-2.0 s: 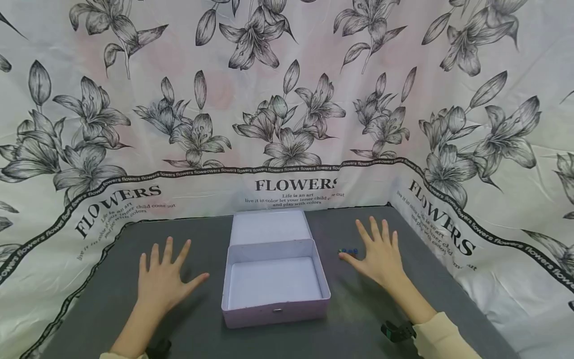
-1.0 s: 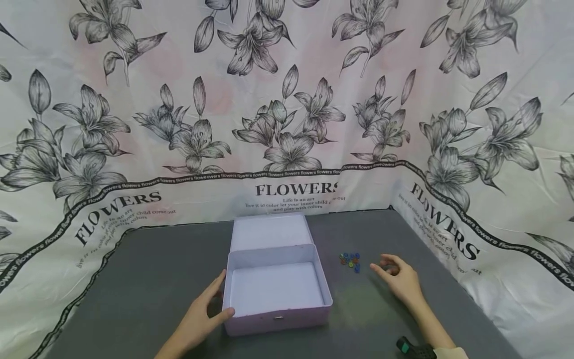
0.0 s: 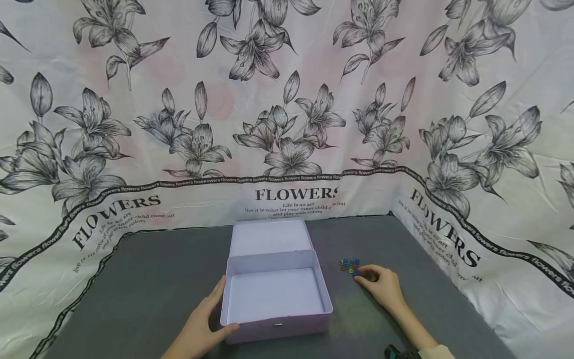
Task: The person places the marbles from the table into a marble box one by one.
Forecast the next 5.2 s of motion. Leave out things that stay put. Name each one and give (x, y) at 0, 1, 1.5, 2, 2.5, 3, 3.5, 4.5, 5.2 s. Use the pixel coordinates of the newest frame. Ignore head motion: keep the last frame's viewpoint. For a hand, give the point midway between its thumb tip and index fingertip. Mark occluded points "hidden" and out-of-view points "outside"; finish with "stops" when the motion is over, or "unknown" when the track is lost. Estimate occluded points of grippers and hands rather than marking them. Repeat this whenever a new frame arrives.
blue glass marble: (355, 274) (351, 271) (340, 261) (312, 245) (276, 248) (264, 261) (267, 289) (254, 303) (254, 303)
right hand: (359, 273) (356, 271) (348, 261) (319, 247) (284, 248) (272, 261) (275, 287) (302, 255) (358, 248)

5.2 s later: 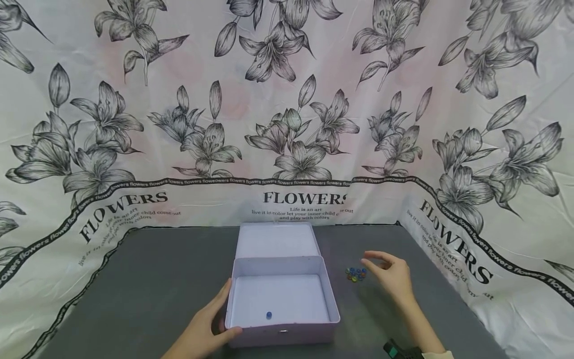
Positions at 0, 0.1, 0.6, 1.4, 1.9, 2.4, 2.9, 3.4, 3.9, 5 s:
blue glass marble: hidden hidden hidden hidden (357, 272) (357, 269) (355, 263) (336, 248) (307, 241) (279, 269)
right hand: (367, 257) (369, 259) (362, 277) (363, 275) (360, 273) (362, 271) (361, 266) (341, 251) (312, 245) (283, 271)

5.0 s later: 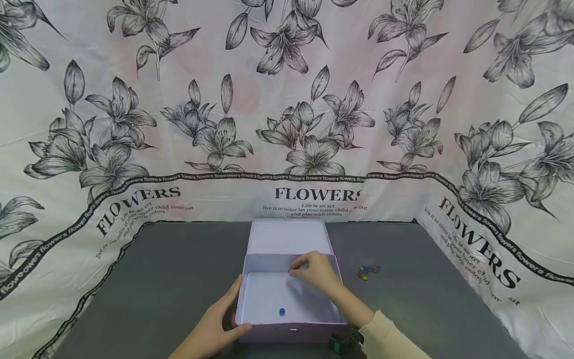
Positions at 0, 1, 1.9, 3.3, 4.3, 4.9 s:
blue glass marble: (291, 271) (281, 314) stops
light blue glass marble: hidden hidden hidden (369, 273) (359, 259) (319, 253)
right hand: (294, 269) (297, 267) (347, 250) (374, 271) (364, 258) (326, 249)

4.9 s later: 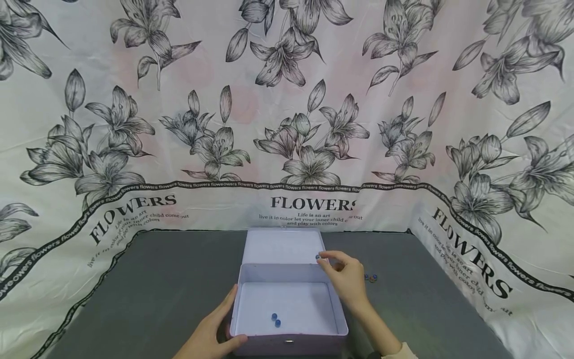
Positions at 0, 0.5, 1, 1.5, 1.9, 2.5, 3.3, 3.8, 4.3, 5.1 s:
light blue glass marble: (317, 257) (293, 254) (280, 279) (282, 293) (278, 328) stops
right hand: (322, 257) (297, 254) (287, 277) (289, 292) (290, 284) (299, 265) (360, 259) (382, 266) (378, 271) (378, 276)

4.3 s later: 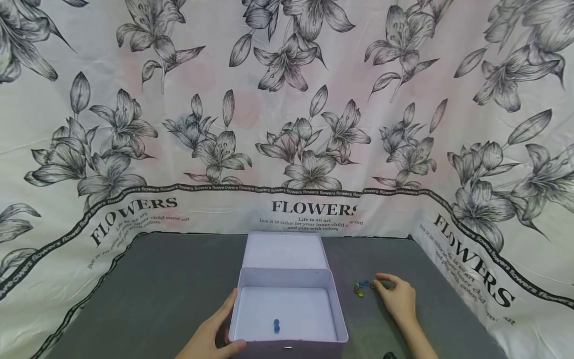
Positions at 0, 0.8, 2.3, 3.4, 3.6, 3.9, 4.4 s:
blue glass marble: (374, 281) (374, 283) (327, 263) (285, 273) (284, 281) (285, 293) (284, 298)
right hand: (379, 277) (379, 282) (333, 263) (292, 273) (292, 281) (292, 292) (294, 293)

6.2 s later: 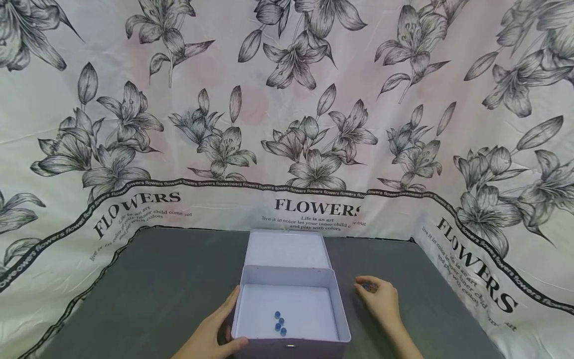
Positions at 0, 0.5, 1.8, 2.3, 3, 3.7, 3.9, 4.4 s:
amber glass marble: (356, 284) (356, 288) (357, 285) (351, 270) (326, 254) (294, 252) (288, 257) (285, 284)
right hand: (359, 280) (360, 286) (361, 282) (354, 269) (329, 253) (298, 252) (293, 257) (289, 283)

